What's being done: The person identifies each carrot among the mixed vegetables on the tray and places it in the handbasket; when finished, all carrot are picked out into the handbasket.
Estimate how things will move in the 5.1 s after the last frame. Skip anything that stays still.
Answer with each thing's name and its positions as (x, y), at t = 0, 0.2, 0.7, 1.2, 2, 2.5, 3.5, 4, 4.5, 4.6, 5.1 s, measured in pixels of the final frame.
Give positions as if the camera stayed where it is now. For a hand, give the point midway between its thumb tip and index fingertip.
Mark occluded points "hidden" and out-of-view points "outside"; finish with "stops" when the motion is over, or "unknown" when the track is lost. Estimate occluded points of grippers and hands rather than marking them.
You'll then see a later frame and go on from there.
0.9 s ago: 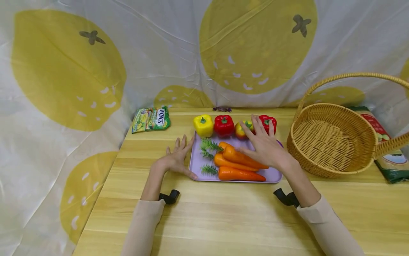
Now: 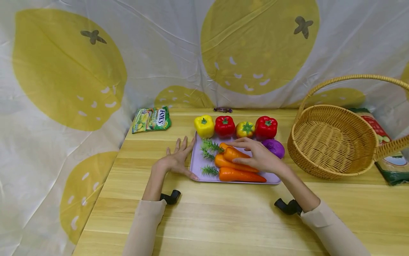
orange carrot with green top: (242, 158) (242, 158) (242, 157) (242, 158) (268, 141) (324, 126) (343, 128) (335, 131) stops
right hand: (226, 153) (227, 153) (227, 154) (228, 154) (255, 133) (307, 115) (325, 117) (318, 121) (316, 120) (317, 120) (322, 116)

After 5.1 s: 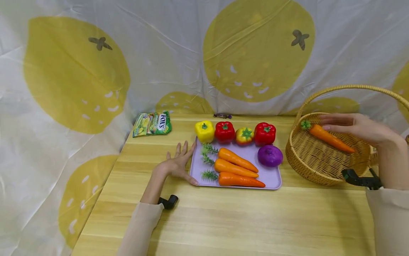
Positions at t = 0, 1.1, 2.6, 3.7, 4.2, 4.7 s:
large dark orange carrot with green top: (240, 181) (240, 181) (238, 180) (237, 180) (244, 170) (258, 155)
right hand: (318, 123) (227, 177) (225, 181) (224, 180) (232, 167) (246, 150)

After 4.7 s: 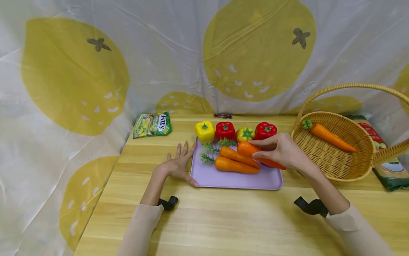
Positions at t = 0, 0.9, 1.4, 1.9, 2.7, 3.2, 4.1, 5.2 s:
large dark orange carrot with green top: (259, 155) (327, 132) (338, 137) (346, 135) (331, 142) (325, 145) stops
right hand: (247, 151) (316, 123) (327, 129) (334, 123) (319, 136) (315, 138) (317, 141) (323, 135)

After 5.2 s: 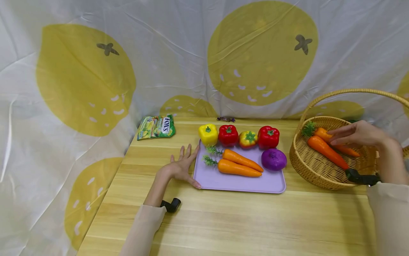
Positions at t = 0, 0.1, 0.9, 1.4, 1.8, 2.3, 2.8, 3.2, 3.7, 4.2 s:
right hand: (326, 139) (326, 137) (301, 135) (256, 144) (236, 150) (229, 153) (227, 154) stops

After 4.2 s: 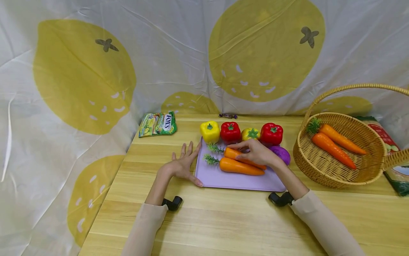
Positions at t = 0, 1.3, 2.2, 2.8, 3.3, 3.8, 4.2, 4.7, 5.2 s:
orange carrot with green top: (244, 159) (277, 143) (313, 136) (340, 138) (357, 138) (349, 134) (343, 139) (342, 140) (341, 146)
right hand: (228, 153) (261, 135) (299, 128) (326, 129) (341, 125) (333, 122) (327, 126) (327, 131) (325, 137)

